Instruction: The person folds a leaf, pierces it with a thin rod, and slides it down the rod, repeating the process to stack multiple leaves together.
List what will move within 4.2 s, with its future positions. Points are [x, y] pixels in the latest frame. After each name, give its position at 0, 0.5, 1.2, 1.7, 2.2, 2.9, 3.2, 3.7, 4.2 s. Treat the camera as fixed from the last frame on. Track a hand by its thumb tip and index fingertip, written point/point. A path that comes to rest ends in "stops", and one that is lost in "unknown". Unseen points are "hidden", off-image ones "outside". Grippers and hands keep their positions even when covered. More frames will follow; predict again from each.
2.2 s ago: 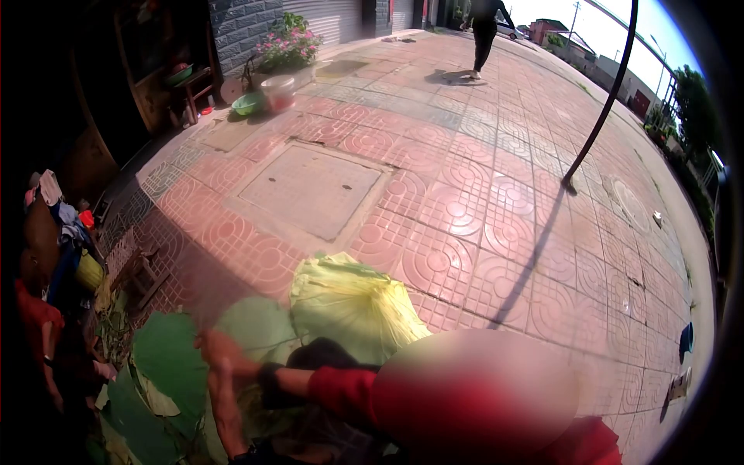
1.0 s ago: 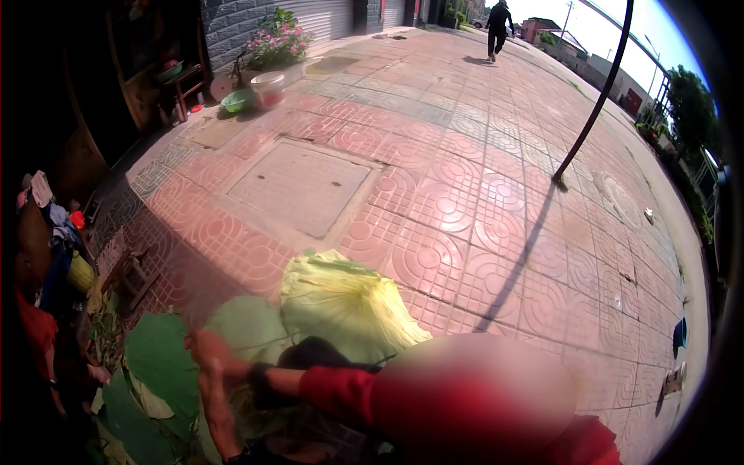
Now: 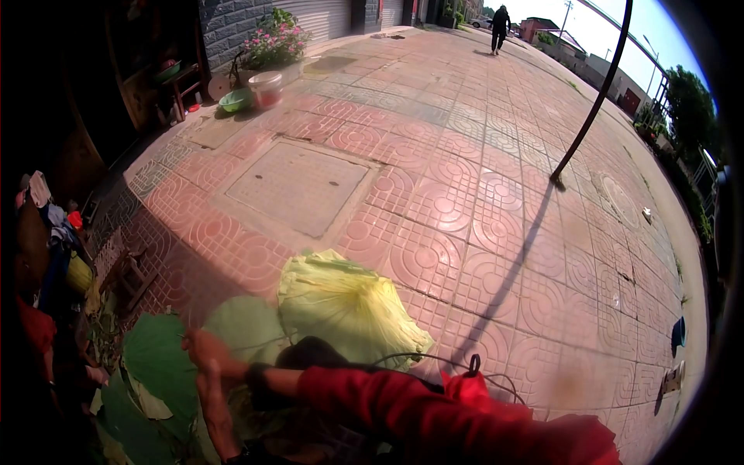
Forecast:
left hand: [206, 365]/[211, 356] [206, 364]/[213, 355] [207, 364]/[212, 354] [208, 359]/[220, 353] [205, 362]/[213, 347] [203, 363]/[204, 346] [207, 362]/[203, 343] [206, 364]/[202, 346] [208, 360]/[218, 374]

